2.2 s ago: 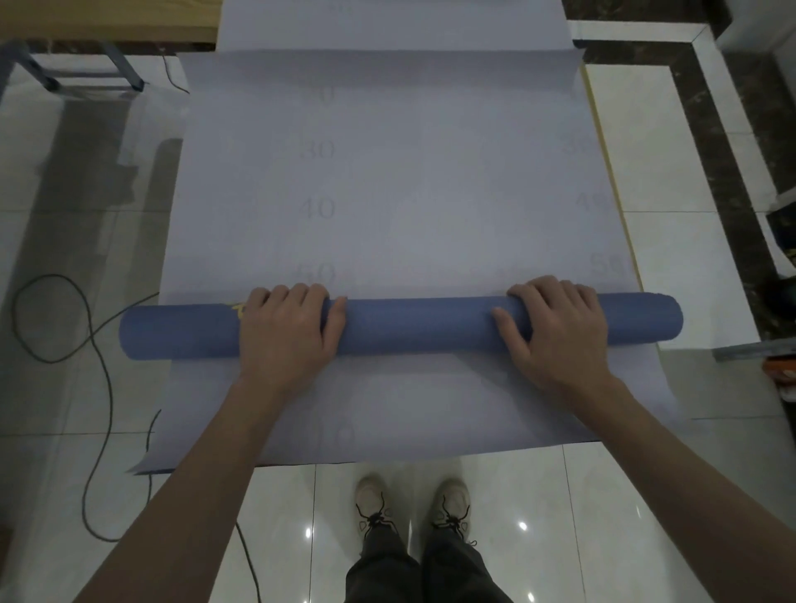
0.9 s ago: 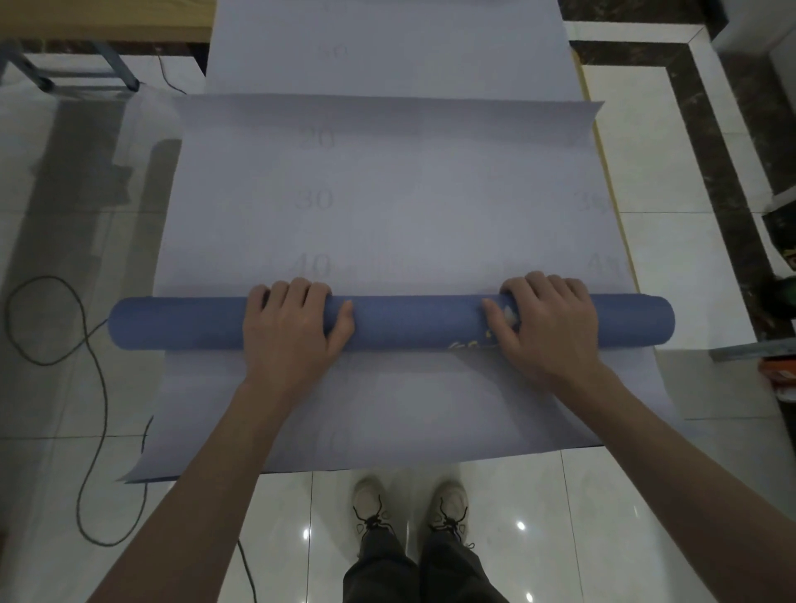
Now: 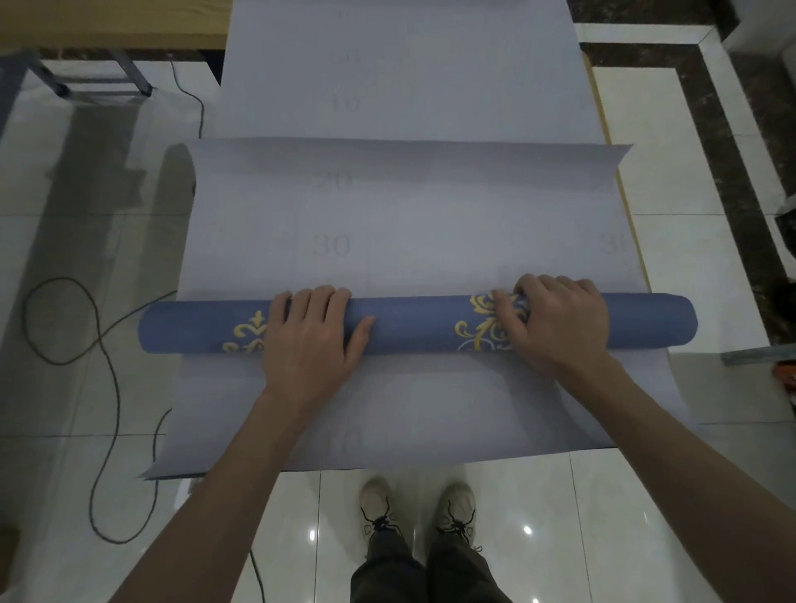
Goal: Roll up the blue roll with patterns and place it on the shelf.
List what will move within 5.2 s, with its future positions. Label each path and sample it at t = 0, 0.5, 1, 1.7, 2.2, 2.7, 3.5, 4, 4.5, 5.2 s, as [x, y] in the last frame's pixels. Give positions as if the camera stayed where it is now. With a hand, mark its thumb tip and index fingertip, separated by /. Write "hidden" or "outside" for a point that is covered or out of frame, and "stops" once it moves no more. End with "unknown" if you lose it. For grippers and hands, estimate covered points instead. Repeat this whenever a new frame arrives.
blue patterned roll: [417, 323] [414, 331] [414, 330] [410, 327] [413, 322] [415, 323] [415, 331] [420, 333] [506, 112] hidden
left hand: [360, 305]/[331, 295] [373, 300]/[337, 305] [367, 316]/[335, 303] [357, 302]/[332, 296] [364, 285]/[338, 297] [370, 301]/[341, 295] [364, 298]/[341, 308] [347, 296]/[317, 315] outside/[205, 54] unknown
right hand: [504, 280]/[528, 297] [503, 303]/[523, 300] [504, 283]/[528, 299] [498, 281]/[526, 305] [499, 293]/[524, 301] [499, 282]/[523, 303] [509, 297]/[526, 302] [525, 294]/[548, 309] outside unknown

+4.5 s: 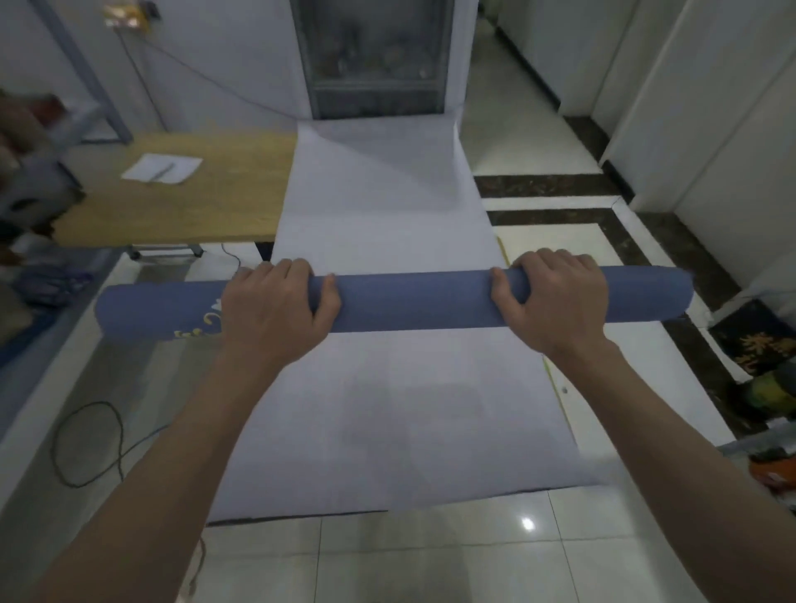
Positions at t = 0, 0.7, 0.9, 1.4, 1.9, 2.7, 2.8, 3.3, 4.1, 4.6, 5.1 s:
blue patterned roll: [398, 302] outside hidden outside hidden hidden hidden hidden hidden hidden hidden

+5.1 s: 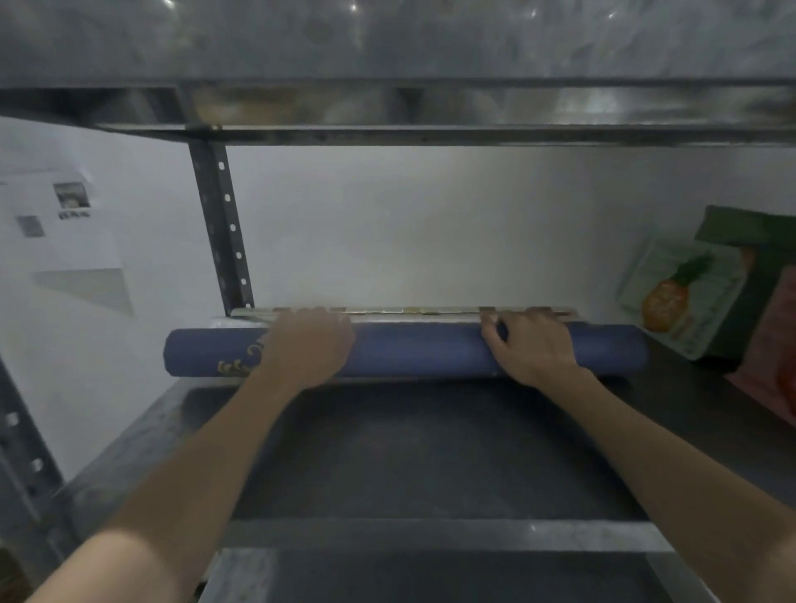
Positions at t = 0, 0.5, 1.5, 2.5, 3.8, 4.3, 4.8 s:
left hand: [345, 320]/[320, 342] [347, 319]/[326, 334] [350, 312]/[333, 325] [365, 324]/[343, 330] [363, 315]/[349, 319] stops
right hand: [487, 316]/[506, 333] [479, 316]/[502, 334] [471, 311]/[491, 327] [447, 360]/[461, 329] [445, 322]/[462, 310] stops

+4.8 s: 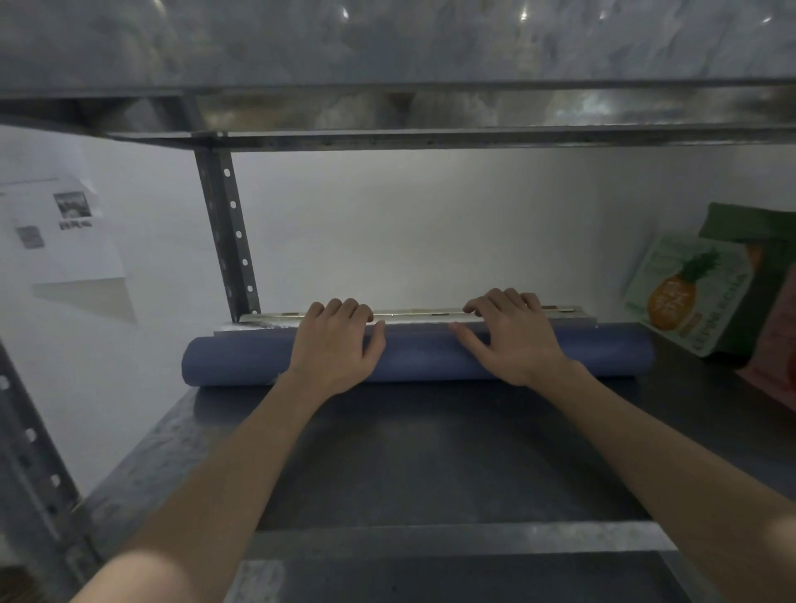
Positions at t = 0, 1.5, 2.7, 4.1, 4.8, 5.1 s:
blue patterned roll: [418, 353] [419, 367] [423, 353] [425, 360] [467, 387] [467, 387]
left hand: [374, 322]/[358, 326] [369, 336]/[351, 338] [379, 325]/[364, 319] [369, 343]/[352, 339] outside/[385, 586] outside
right hand: [458, 324]/[476, 314] [459, 333]/[479, 323] [452, 317]/[471, 313] [459, 340]/[481, 335] [627, 551]/[624, 494] outside

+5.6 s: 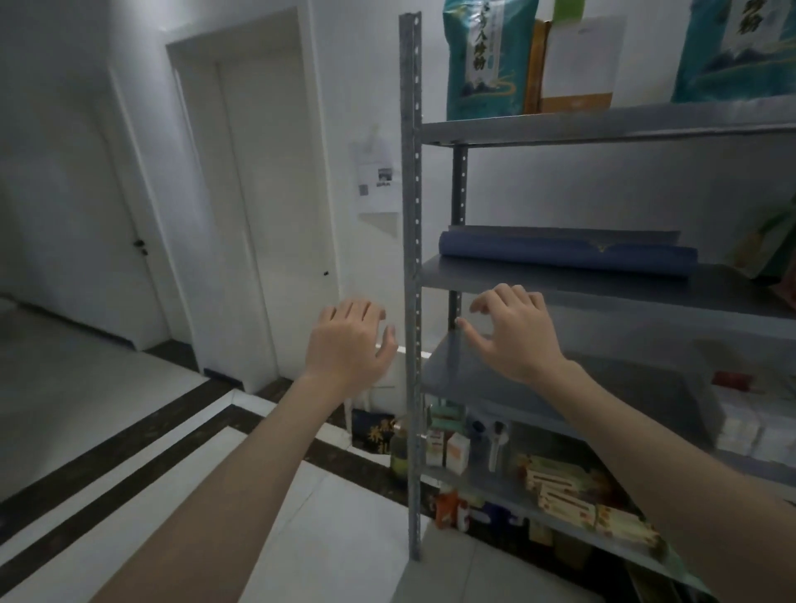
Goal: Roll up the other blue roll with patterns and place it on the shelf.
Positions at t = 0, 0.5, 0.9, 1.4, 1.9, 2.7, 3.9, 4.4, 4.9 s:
left hand: [389, 327]/[377, 327] [81, 418]/[72, 416] outside unknown
right hand: [461, 319]/[475, 312] [227, 368]/[252, 349] outside/[1, 571] unknown

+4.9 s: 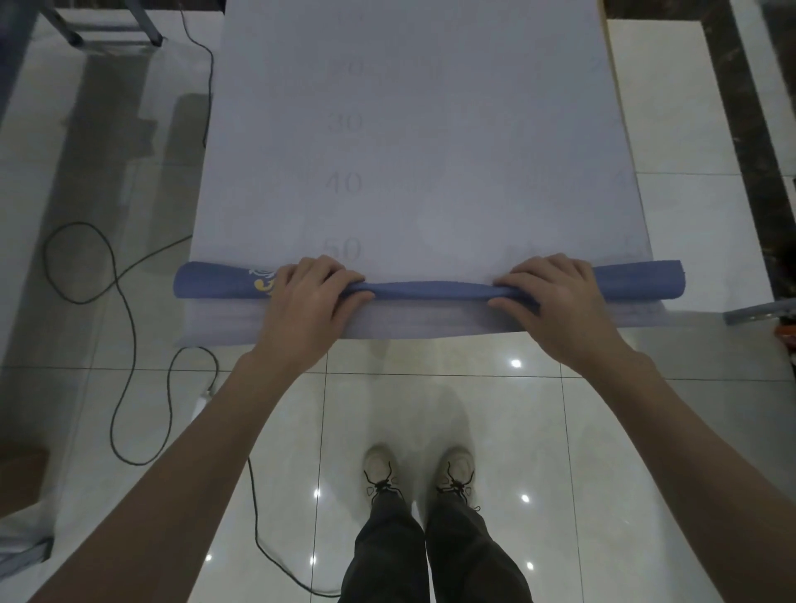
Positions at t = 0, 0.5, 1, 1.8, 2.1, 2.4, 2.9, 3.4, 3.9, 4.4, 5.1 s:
blue patterned roll: [429, 290] [425, 287] [425, 288] [433, 282] [434, 278] [431, 277] [428, 274] [429, 269] [432, 265] [426, 265] [419, 263]
left hand: [363, 285]/[351, 277] [358, 269]/[345, 260] [322, 251]/[299, 264] [345, 259]/[327, 244] [351, 258]/[328, 239] [350, 252]/[326, 231] [351, 249]/[324, 233] [346, 230]/[327, 224] [355, 232]/[328, 214] stops
right hand: [497, 293]/[504, 282] [495, 266]/[510, 259] [489, 258]/[513, 253] [504, 256]/[523, 248] [506, 238]/[528, 233] [506, 254]/[526, 234] [495, 257]/[526, 229] [491, 253]/[519, 227] [488, 237]/[525, 222] [484, 237]/[521, 220] [480, 228]/[515, 211]

